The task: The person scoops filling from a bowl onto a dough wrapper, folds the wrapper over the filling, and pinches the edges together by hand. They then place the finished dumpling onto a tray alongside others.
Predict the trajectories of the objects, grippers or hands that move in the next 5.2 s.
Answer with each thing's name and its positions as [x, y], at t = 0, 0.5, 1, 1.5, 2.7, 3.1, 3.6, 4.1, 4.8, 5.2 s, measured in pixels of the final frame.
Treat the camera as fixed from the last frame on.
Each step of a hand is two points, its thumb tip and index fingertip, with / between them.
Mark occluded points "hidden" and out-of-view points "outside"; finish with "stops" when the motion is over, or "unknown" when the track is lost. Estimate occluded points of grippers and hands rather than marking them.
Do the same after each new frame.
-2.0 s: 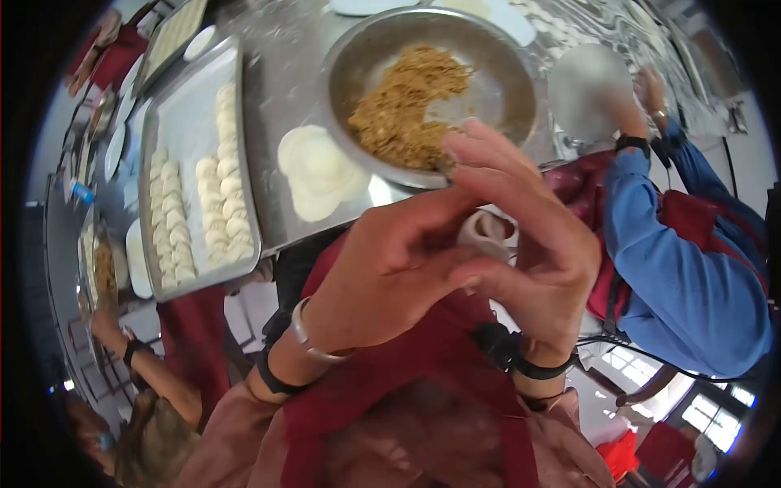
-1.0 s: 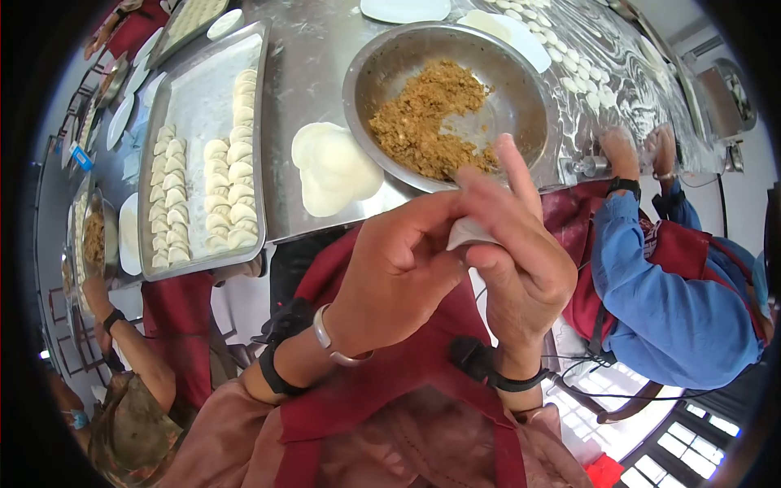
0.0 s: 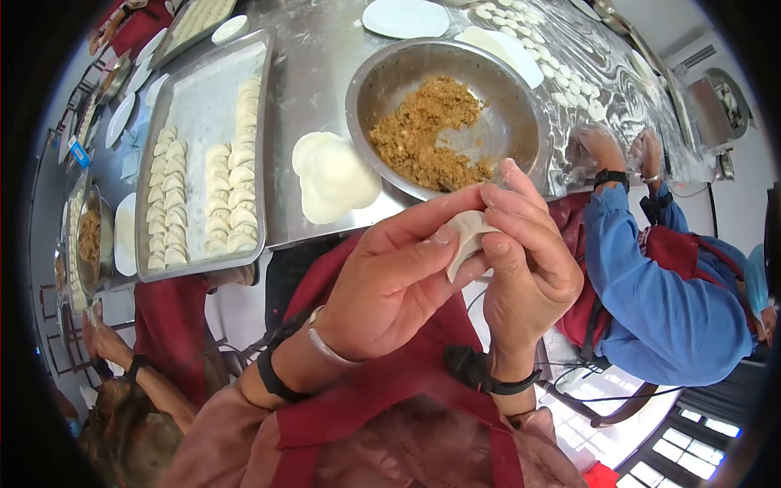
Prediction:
crescent-shaped dumpling: [469, 238] [462, 256] [443, 281] [469, 250] [447, 275] [446, 291] [420, 264] [413, 258] [252, 241] [146, 139]
left hand: [445, 231]/[483, 186] [418, 204]/[489, 211] [420, 204]/[489, 229] [472, 278]/[493, 226] [446, 278]/[460, 247] [449, 284]/[465, 252] [451, 285]/[456, 212] [389, 222]/[450, 207] [290, 244]/[302, 197] [155, 143]/[156, 120]
right hand: [475, 243]/[493, 199] [463, 280]/[473, 218] [453, 306]/[457, 257] [461, 264]/[478, 236] [445, 262]/[454, 250] [432, 292]/[444, 244] [428, 286]/[436, 223] [405, 283]/[417, 199] [461, 272]/[473, 179] [529, 237]/[523, 197]

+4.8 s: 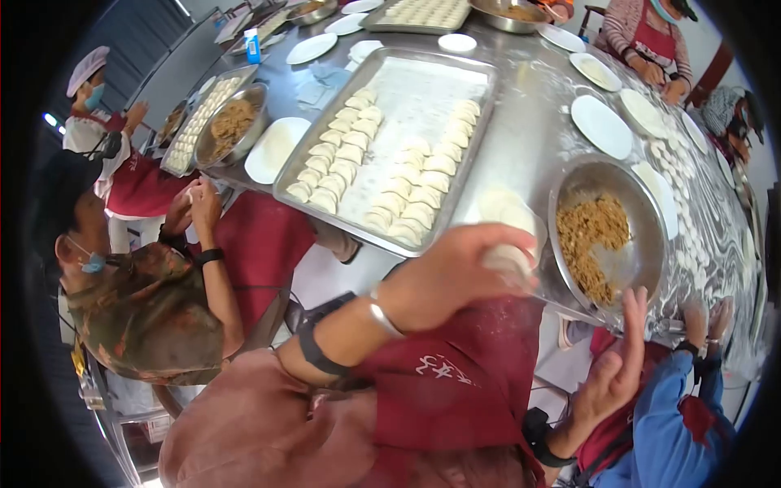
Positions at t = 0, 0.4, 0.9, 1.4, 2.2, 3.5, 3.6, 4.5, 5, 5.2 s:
crescent-shaped dumpling: [508, 261] [397, 95] [428, 128] [431, 132] stops
round dough wrapper: hidden hidden hidden hidden [517, 221] [518, 222] [519, 211] [540, 239] [541, 229] [542, 222]
flat metal filling spatula: [608, 321] [608, 321] [608, 321] [608, 321] [608, 321] [624, 290] [633, 286] [628, 255] stops
left hand: [513, 277]/[531, 248] [400, 105]/[408, 85] [421, 128]/[434, 124] [423, 132]/[438, 129] [522, 217]/[533, 209] [514, 216]/[517, 212] [519, 214]/[520, 204] [535, 226]/[546, 219] [531, 212]/[546, 207] [532, 208]/[548, 202]
right hand: [614, 353]/[630, 300] [633, 354]/[639, 326] [630, 350]/[633, 330] [625, 341]/[627, 326] [625, 351]/[626, 335] [631, 301]/[632, 297] [654, 297]/[651, 294] [643, 259]/[640, 254] [642, 259]/[637, 257] [648, 262]/[641, 258]

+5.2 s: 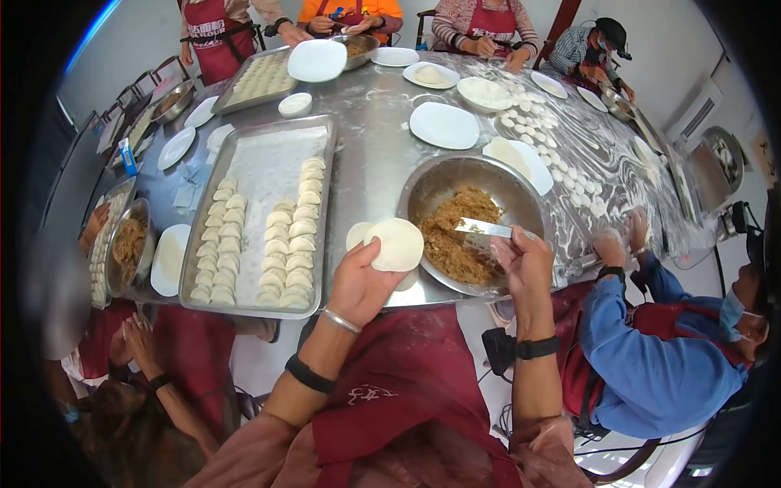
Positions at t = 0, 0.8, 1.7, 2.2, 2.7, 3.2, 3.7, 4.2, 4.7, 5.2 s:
round dough wrapper: [394, 244] [404, 234] [411, 246] [415, 252] [404, 254] [403, 271] [407, 274] [407, 280] [389, 291] [378, 285]
flat metal filling spatula: [491, 229] [429, 257] [499, 246] [474, 249] [455, 267] [472, 272] [480, 287] hidden hidden hidden
left hand: [378, 237]/[394, 224] [381, 217]/[407, 210] unknown
right hand: [517, 228]/[510, 227] [461, 294]/[459, 282] [522, 238]/[518, 239] [510, 259]/[503, 253] [494, 290]/[489, 279] [514, 267]/[506, 263] [489, 285]/[491, 277] [430, 307]/[426, 292] [408, 284]/[408, 274] [401, 285]/[403, 277]

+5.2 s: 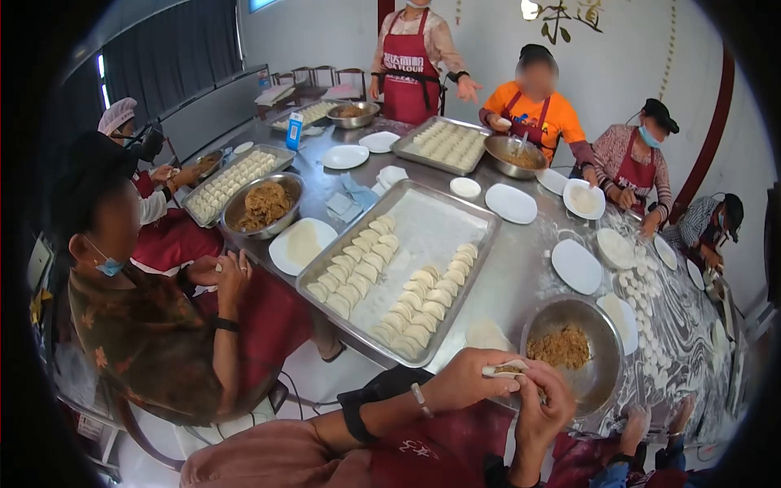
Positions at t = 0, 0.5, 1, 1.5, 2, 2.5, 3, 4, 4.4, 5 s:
round dough wrapper: [506, 371] [503, 363] [500, 357] [501, 357] [502, 363] [483, 351] [485, 335] [518, 337] [497, 341] [498, 346]
left hand: [515, 387]/[525, 362] [504, 368]/[513, 351] [498, 362]/[506, 345] [498, 362]/[505, 344] [500, 364]/[506, 347] [482, 352]/[486, 335] [482, 334]/[482, 320] [518, 340]/[519, 321] [490, 343]/[493, 321] [491, 355]/[495, 330]
right hand: [523, 378]/[528, 373] [529, 377]/[537, 363] [527, 379]/[531, 367] [534, 381]/[536, 367] [532, 382]/[536, 369] [660, 306]/[653, 305] [667, 287]/[663, 288] [565, 388]/[572, 372] [512, 365]/[523, 351] [503, 361]/[515, 351]

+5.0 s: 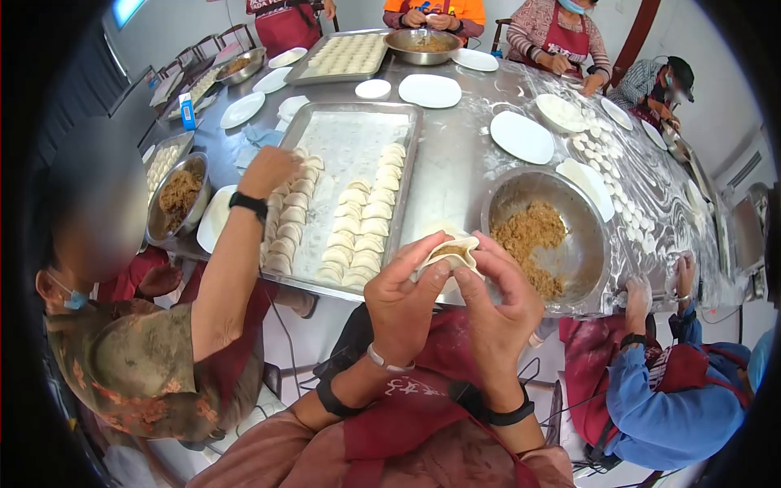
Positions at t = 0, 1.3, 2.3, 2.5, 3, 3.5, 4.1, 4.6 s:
round dough wrapper: [449, 254] [450, 276] [447, 281] [450, 280] [458, 287] [454, 290] [449, 290] [461, 282]
left hand: [445, 267]/[440, 235] [450, 289]/[451, 261] [456, 288]/[460, 260] [457, 289]/[459, 261] [454, 299]/[460, 266] [452, 297]/[454, 266] [442, 302]/[457, 251] [465, 302]/[466, 264]
right hand: [461, 272]/[474, 255] [470, 288]/[476, 269] [471, 286]/[474, 272] [474, 289]/[476, 274] [465, 302]/[479, 264] [461, 296]/[467, 276] [457, 302]/[459, 281] [471, 293]/[476, 278]

